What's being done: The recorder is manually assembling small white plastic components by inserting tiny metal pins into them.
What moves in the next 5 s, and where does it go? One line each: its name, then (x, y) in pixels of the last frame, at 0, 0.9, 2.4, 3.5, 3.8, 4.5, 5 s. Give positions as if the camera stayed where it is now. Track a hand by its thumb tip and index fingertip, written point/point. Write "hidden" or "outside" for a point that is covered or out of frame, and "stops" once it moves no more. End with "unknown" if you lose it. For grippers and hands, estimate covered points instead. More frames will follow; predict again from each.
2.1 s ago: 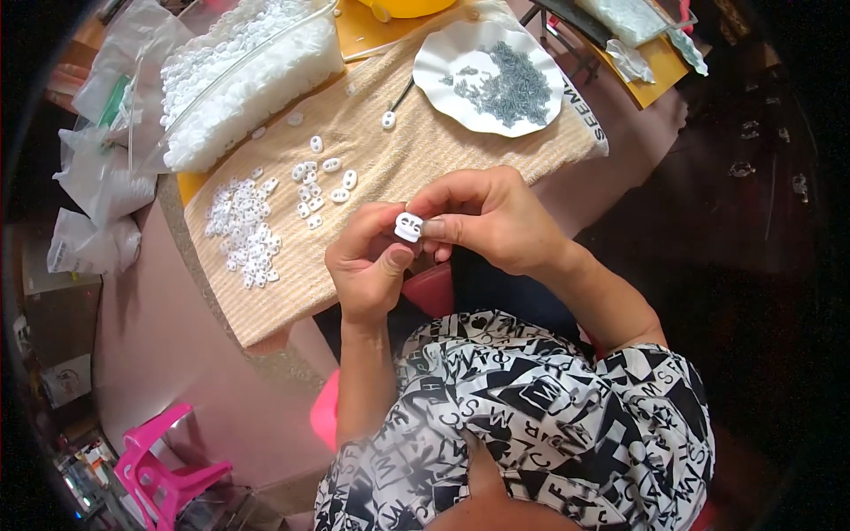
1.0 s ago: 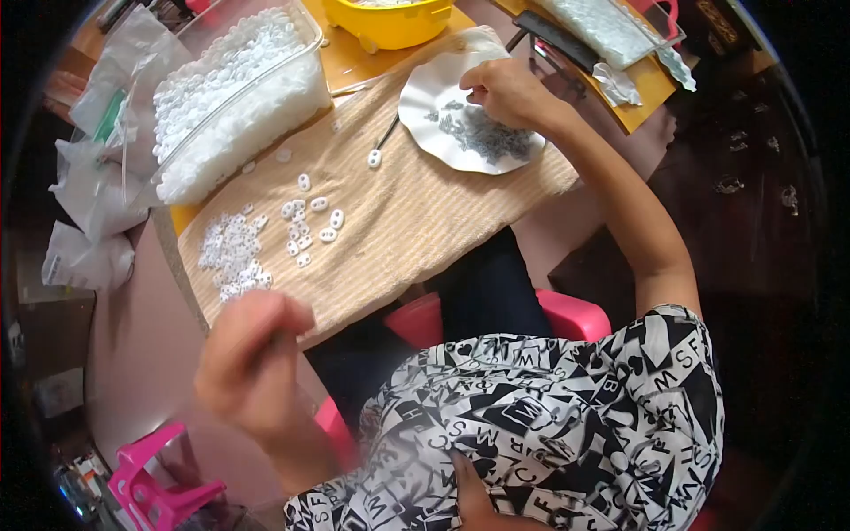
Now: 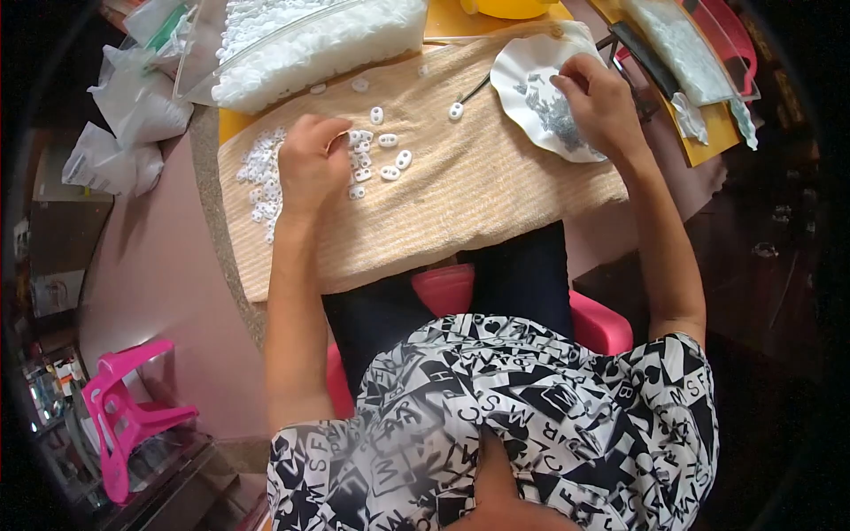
flat white two-hole plastic insert: hidden (381, 112) (448, 226) stops
left hand: (344, 136)/(347, 123) (387, 130)/(387, 116) (439, 231)/(439, 213) (443, 232)/(439, 218) (445, 233)/(442, 220) stops
right hand: (561, 80)/(566, 79) (476, 187)/(474, 187) (468, 222)/(463, 219) (469, 226)/(466, 224) (467, 227)/(467, 224) (469, 228)/(469, 226) (472, 232)/(475, 230)

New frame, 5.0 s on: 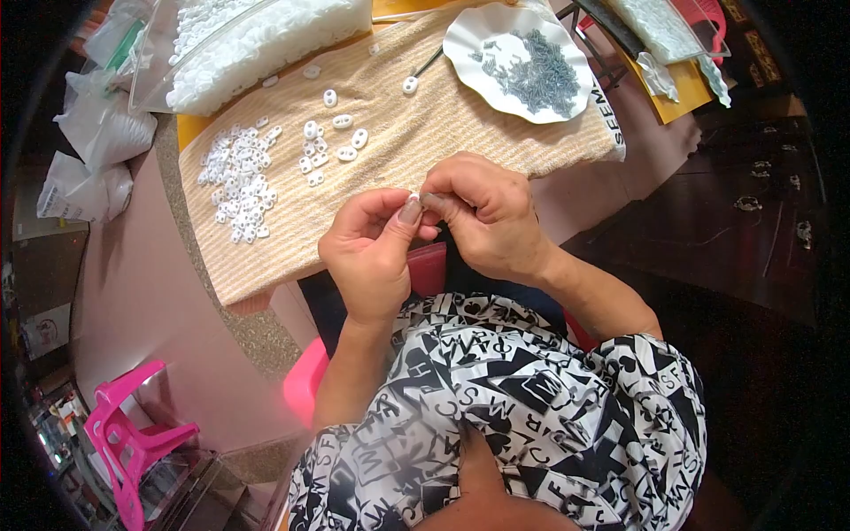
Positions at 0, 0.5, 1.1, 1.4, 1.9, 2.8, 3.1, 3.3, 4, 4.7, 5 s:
white oval plastic housing: (347, 154) (347, 154) (347, 154) (347, 154) (347, 154) (437, 170) (440, 177) (437, 182) (437, 194) (444, 220) (440, 226)
flat white two-hole plastic insert: (414, 198) (398, 185) (409, 191) (406, 194) (331, 172) (412, 194) (417, 198) (416, 200) (423, 203) (434, 230) (433, 232)
left hand: (411, 204)/(406, 194) (397, 190)/(393, 180) (407, 194)/(404, 186) (405, 196)/(399, 188) (330, 180)/(324, 168) (403, 196)/(405, 185) (410, 200)/(413, 190) (409, 201)/(411, 190) (416, 203)/(417, 194) (438, 244)/(429, 207) (440, 244)/(430, 220)
right hand: (435, 198)/(437, 194) (421, 183)/(413, 178) (429, 186)/(428, 183) (420, 193)/(424, 190) (382, 136)/(375, 127) (449, 170)/(434, 163) (455, 176)/(438, 170) (451, 181)/(435, 174) (449, 196)/(439, 183) (450, 217)/(443, 212) (446, 228)/(443, 222)

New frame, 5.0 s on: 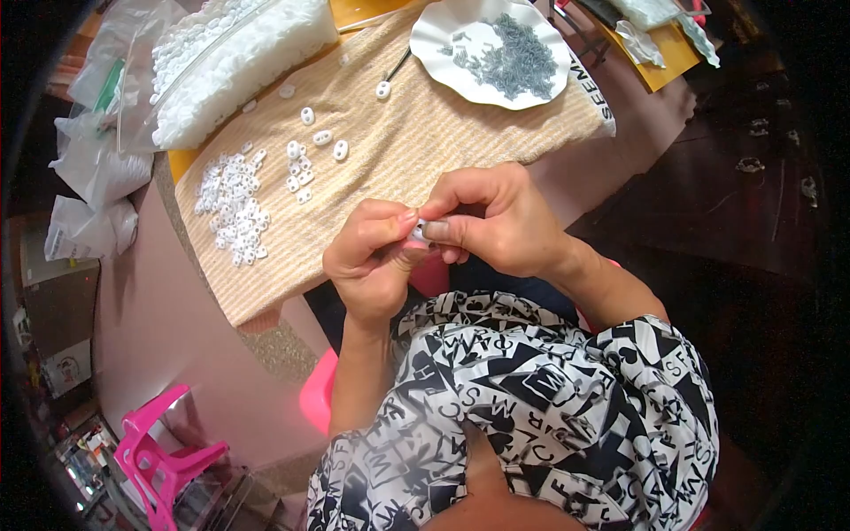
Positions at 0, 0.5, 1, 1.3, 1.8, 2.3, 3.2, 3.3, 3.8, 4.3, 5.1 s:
white oval plastic housing: (421, 230) (408, 207) hidden hidden hidden hidden hidden hidden hidden hidden hidden
flat white two-hole plastic insert: (417, 236) (404, 215) hidden hidden hidden hidden hidden hidden hidden hidden hidden
flat white two-hole plastic insert: (305, 178) (305, 178) (305, 178) (305, 178) hidden hidden (395, 213) (399, 212) (405, 212) (409, 217) (391, 203)
left hand: (425, 247)/(412, 224) (415, 240)/(396, 196) (344, 201)/(332, 184) (270, 204)/(263, 198) (304, 183)/(300, 178) (312, 188)/(305, 192) (387, 215)/(384, 201) (394, 215)/(393, 204) (401, 215)/(397, 200) (406, 218)/(403, 209) (386, 203)/(382, 192)
right hand: (429, 230)/(426, 225) (423, 208)/(408, 199) (425, 52)/(415, 44) outside (517, 36)/(511, 27) (486, 38)/(483, 39) (409, 184)/(403, 187) (413, 185)/(407, 191) (417, 186)/(409, 196) (415, 201)/(412, 207) (410, 176)/(400, 182)

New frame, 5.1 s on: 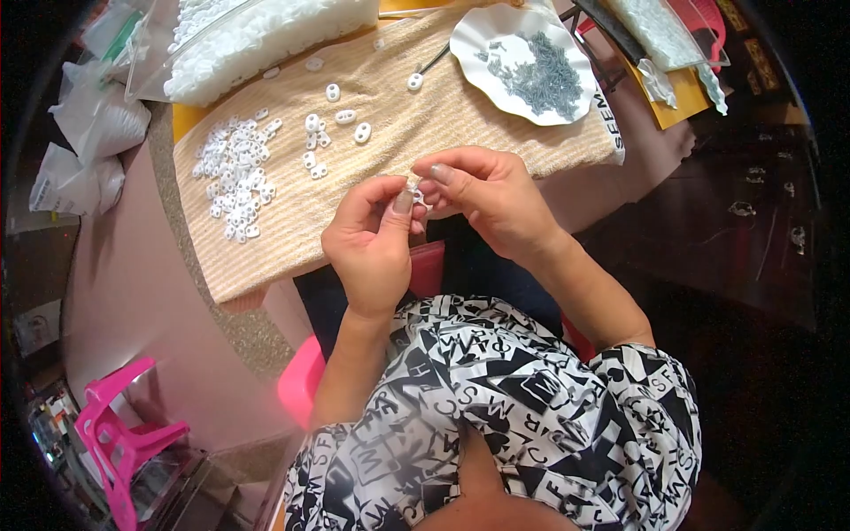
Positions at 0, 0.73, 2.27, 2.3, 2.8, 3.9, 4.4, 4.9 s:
white oval plastic housing: (361, 133) (361, 133) (361, 133) (361, 133) (361, 133) (418, 189) (430, 190) (431, 185)
flat white two-hole plastic insert: (413, 194) (419, 198) (211, 198) (213, 199) (222, 194) (407, 197) (412, 200) (405, 200)
left hand: (406, 193)/(404, 181) (414, 200)/(413, 186) (222, 208)/(210, 192) (220, 210)/(207, 193) (225, 206)/(215, 188) (402, 201)/(401, 181) stops
right hand: (438, 169)/(424, 174) (433, 186)/(427, 189) (391, 161)/(383, 150) (379, 159)/(370, 150) (385, 98)/(375, 88) (425, 183)/(414, 180) (438, 189)/(422, 183) (443, 186)/(429, 175)

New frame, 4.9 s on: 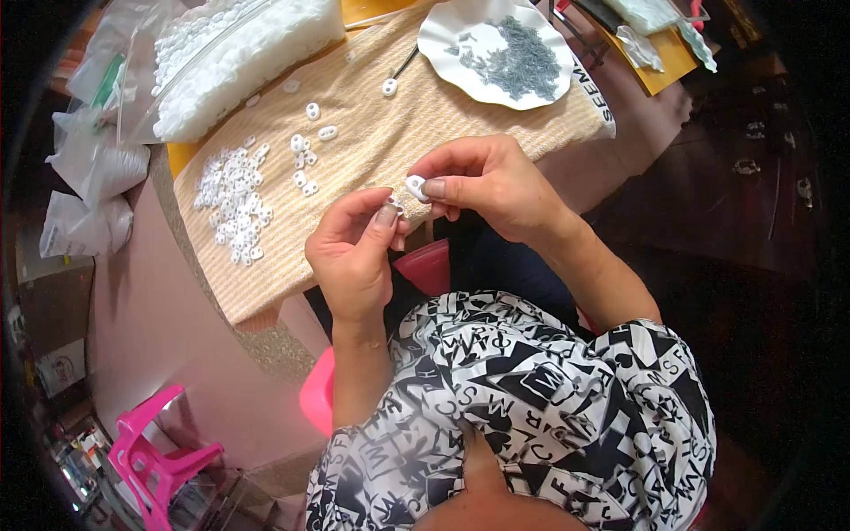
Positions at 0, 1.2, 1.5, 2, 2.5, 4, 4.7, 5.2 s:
white oval plastic housing: (417, 187) (415, 193) (417, 197) (422, 182) (419, 186) (422, 223) (419, 229) (413, 198)
flat white two-hole plastic insert: (394, 206) (405, 208) (407, 209) (406, 204) (395, 204) (418, 234) (415, 236) (410, 206)
left hand: (390, 209)/(386, 192) (394, 211)/(397, 192) (397, 213)/(397, 194) (396, 210)/(395, 190) (390, 211)/(384, 192) (425, 244)/(409, 206) (428, 238)/(410, 219) (413, 230)/(390, 188)
right hand: (428, 187)/(414, 178) (425, 196)/(418, 185) (426, 200)/(416, 183) (428, 177)/(418, 174) (426, 191)/(408, 174) (433, 222)/(424, 213) (425, 230)/(424, 226) (426, 195)/(409, 189)

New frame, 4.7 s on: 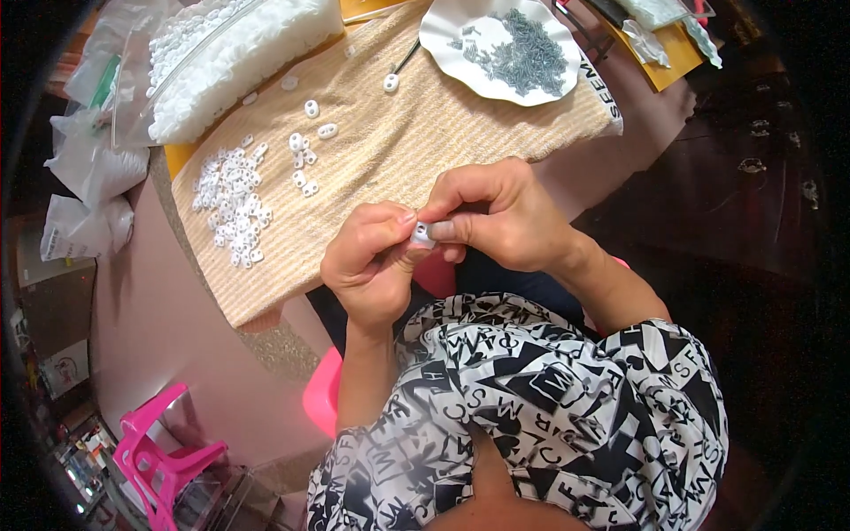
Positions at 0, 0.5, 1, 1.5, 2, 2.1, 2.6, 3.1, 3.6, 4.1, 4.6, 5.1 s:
white oval plastic housing: (422, 232) (415, 201) (395, 176) outside hidden hidden hidden hidden hidden hidden hidden hidden
flat white two-hole plastic insert: (418, 240) (413, 209) (391, 182) outside hidden hidden hidden hidden hidden hidden hidden hidden
flat white two-hole plastic insert: (299, 159) (299, 159) (299, 159) (299, 159) (299, 159) (299, 159) (308, 154) (316, 190) (374, 206) (405, 205) (408, 209) (414, 202)
tiny metal pin: hidden hidden hidden hidden hidden hidden hidden hidden (413, 173) (425, 188) (418, 198) (419, 193)
left hand: (432, 241)/(413, 223) (416, 234)/(391, 189) (399, 215)/(384, 185) (377, 206)/(370, 191) (292, 196)/(286, 186) (279, 184)/(274, 177) (303, 159)/(303, 156) (299, 209)/(305, 184) (373, 218)/(362, 193) (394, 216)/(392, 193) (404, 215)/(396, 197) (406, 212)/(400, 189)
right hand: (429, 234)/(427, 229) (429, 197)/(412, 190) (410, 177)/(396, 166) outside (487, 8)/outside (501, 40)/(489, 27) (493, 49)/(494, 46) (493, 30)/(487, 28) (431, 177)/(414, 167) (440, 184)/(426, 174) (430, 193)/(419, 190) (430, 191)/(420, 192)

